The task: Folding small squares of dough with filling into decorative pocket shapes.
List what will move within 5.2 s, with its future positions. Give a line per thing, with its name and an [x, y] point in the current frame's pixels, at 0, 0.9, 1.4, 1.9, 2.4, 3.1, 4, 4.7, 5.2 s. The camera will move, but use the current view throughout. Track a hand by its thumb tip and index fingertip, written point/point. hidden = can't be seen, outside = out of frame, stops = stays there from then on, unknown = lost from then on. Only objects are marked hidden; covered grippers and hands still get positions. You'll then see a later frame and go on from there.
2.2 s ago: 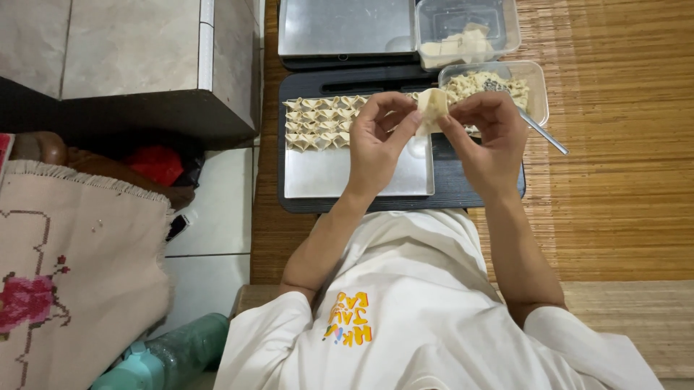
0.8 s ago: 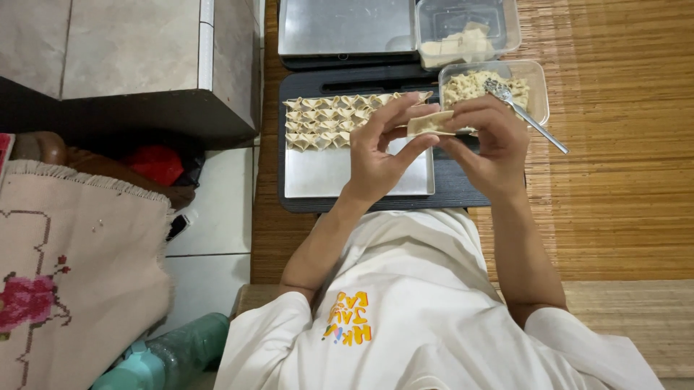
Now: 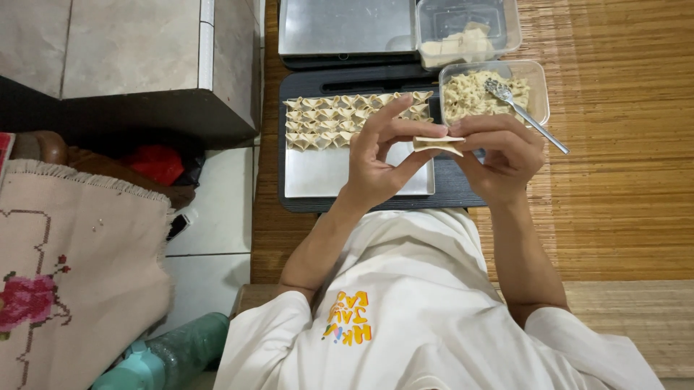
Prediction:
filled square dough wrapper: [438, 144] [437, 143] [438, 143] [436, 146] [445, 150] [442, 147] [439, 142] [448, 129] [442, 123]
left hand: [439, 150]/[411, 96] [442, 152]/[416, 99] [443, 152]/[418, 100] [438, 151]/[409, 101] [441, 155]/[404, 105] [442, 152]/[401, 101] [441, 150]/[407, 102] [442, 159]/[436, 132] [435, 143]/[431, 128]
right hand: [442, 138]/[457, 144] [441, 146]/[454, 143] [443, 145]/[453, 143] [458, 143]/[480, 142] [451, 154]/[484, 151] [438, 157]/[470, 145] [439, 151]/[466, 141] [455, 126]/[478, 127] [446, 140]/[453, 129]

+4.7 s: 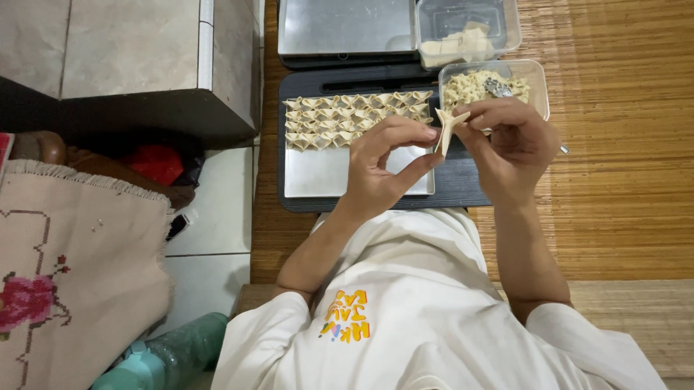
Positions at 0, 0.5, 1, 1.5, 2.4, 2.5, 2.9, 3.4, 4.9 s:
filled square dough wrapper: [448, 127] [442, 120] [439, 117] [443, 117] [428, 134] [428, 132] [432, 135] [439, 127] [453, 137]
left hand: [443, 157]/[436, 130] [435, 141]/[431, 125] [435, 136]/[428, 128] [426, 139]/[413, 113] [410, 136]/[426, 124] [411, 133]/[426, 122] [415, 132]/[428, 122] [419, 132]/[430, 120] [446, 148]/[439, 118]
right hand: [455, 123]/[478, 125] [446, 137]/[453, 127] [454, 124]/[458, 122] [458, 118]/[462, 118] [450, 132]/[454, 128] [449, 131]/[450, 125] [446, 137]/[453, 120] [456, 127]/[458, 120] [454, 161]/[474, 144]

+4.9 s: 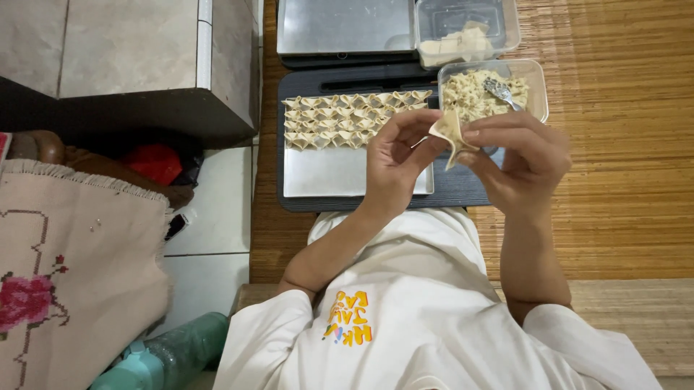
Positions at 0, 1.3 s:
left hand: [445, 147]/[438, 117] [457, 159]/[456, 139]
right hand: [453, 160]/[473, 143] [467, 143]/[468, 135]

